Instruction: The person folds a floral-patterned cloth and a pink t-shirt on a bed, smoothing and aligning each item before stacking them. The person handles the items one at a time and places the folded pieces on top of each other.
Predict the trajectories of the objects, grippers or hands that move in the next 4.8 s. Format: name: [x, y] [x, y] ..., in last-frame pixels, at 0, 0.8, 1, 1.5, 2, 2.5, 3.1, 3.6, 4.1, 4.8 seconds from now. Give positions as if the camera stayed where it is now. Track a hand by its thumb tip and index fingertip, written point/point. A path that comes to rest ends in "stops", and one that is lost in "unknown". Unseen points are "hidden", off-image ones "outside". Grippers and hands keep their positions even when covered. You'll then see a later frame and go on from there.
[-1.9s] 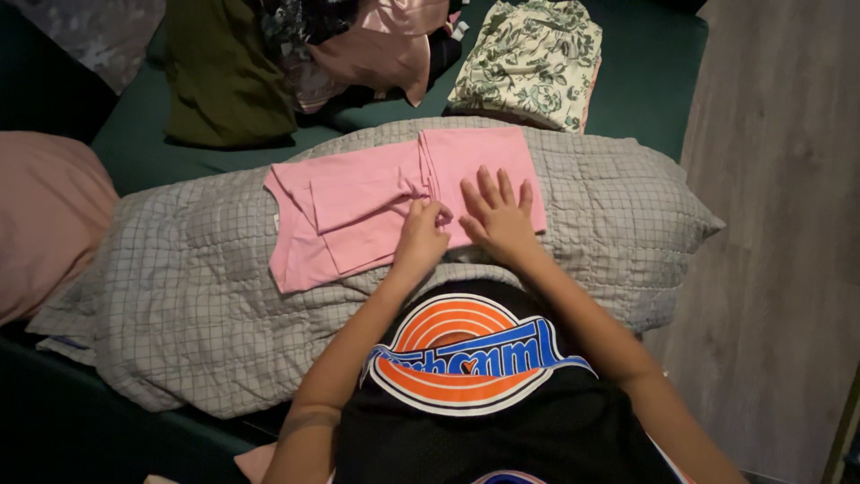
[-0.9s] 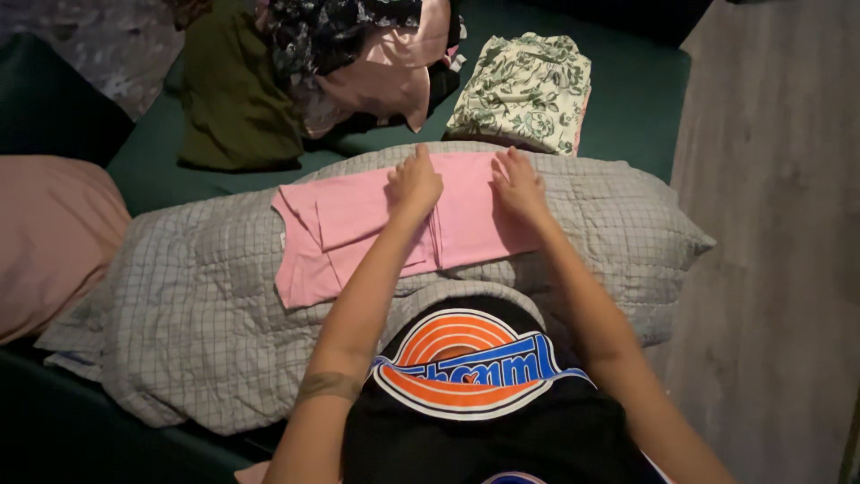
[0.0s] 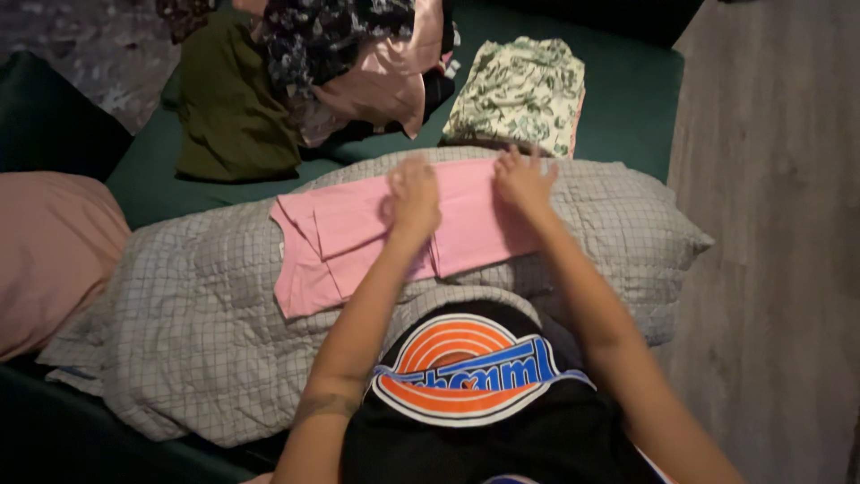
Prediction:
pink t-shirt: [407, 234] [403, 233] [401, 232] [407, 226] [408, 228] [477, 201] [411, 222] [400, 223] stops
left hand: [428, 198]/[426, 166] [491, 256]/[467, 195] [488, 263]/[464, 200] [421, 235]/[407, 202] [429, 238]/[418, 197] [495, 216]/[476, 171] [373, 227]/[362, 193] [422, 218]/[407, 188] [350, 190]/[332, 170] [360, 174]/[344, 150]
right hand: [493, 165]/[496, 153] [484, 219]/[485, 188] [502, 220]/[509, 185] [519, 207]/[527, 188] [520, 200]/[521, 155] [581, 163]/[582, 112] [420, 199]/[411, 152] [429, 223]/[421, 195] [417, 218]/[416, 187] [420, 226]/[419, 189]

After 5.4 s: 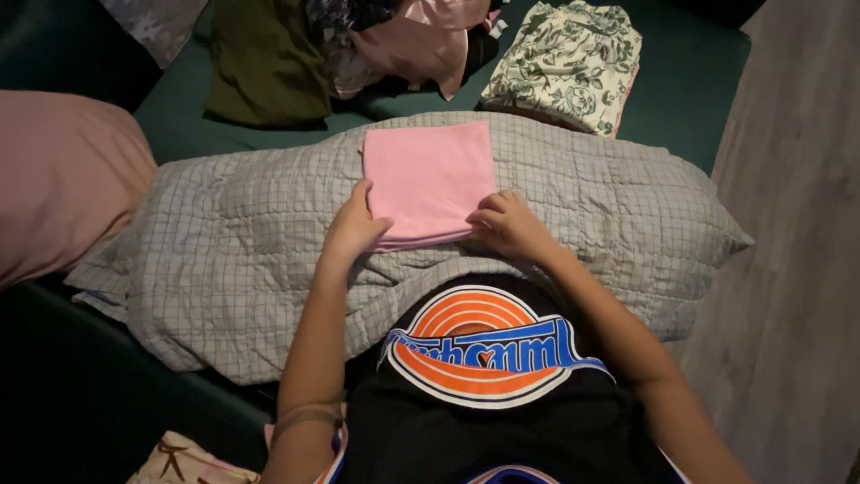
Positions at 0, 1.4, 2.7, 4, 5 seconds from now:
pink t-shirt: [429, 184] [432, 186] [471, 184] stops
left hand: [388, 224]/[368, 181] [403, 192]/[389, 160] [459, 200]/[446, 159] [481, 262]/[488, 254] [427, 219]/[412, 235]
right hand: [477, 237]/[472, 222] [473, 190]/[491, 154] [507, 225]/[488, 209] [426, 137]/[424, 120] [498, 166]/[508, 140]

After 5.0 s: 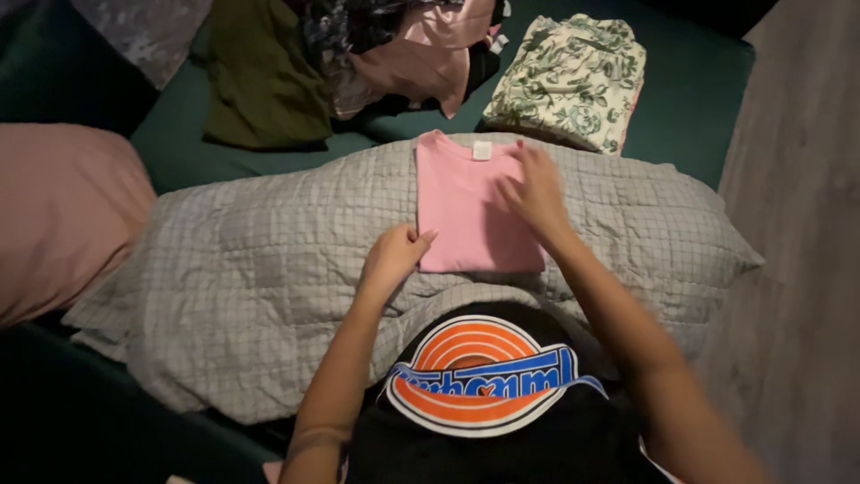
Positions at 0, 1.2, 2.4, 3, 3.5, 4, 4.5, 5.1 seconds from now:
pink t-shirt: [477, 204] [592, 75] [592, 92] stops
black and white patterned shorts: outside outside [547, 200] [571, 176] [499, 238] [503, 234] [504, 254] [508, 251]
left hand: [432, 236]/[417, 252] [530, 96]/[539, 79] [530, 200]/[549, 179] [424, 132]/[420, 106] [344, 247]/[345, 251] [440, 227]/[414, 198] [397, 292]/[403, 266] [392, 289]/[385, 271]
right hand: [502, 181]/[512, 155] [620, 121]/[640, 107] [566, 209]/[571, 181] [722, 176]/[735, 144] [661, 316]/[646, 306] [574, 260]/[586, 278] [606, 299]/[605, 276] [640, 328]/[654, 269]

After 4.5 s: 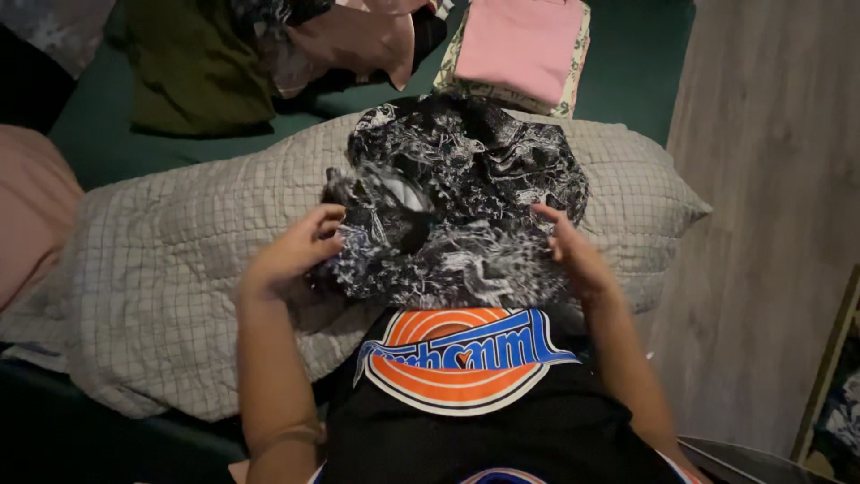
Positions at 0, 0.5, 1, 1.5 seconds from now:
black and white patterned shorts: [457, 208] [456, 199] [451, 168] [344, 13]
left hand: [347, 245]/[353, 222] [336, 234]/[326, 217] [334, 92]/[335, 48] [230, 48]/[268, 17]
right hand: [554, 238]/[552, 218] [578, 252]/[586, 195] unknown

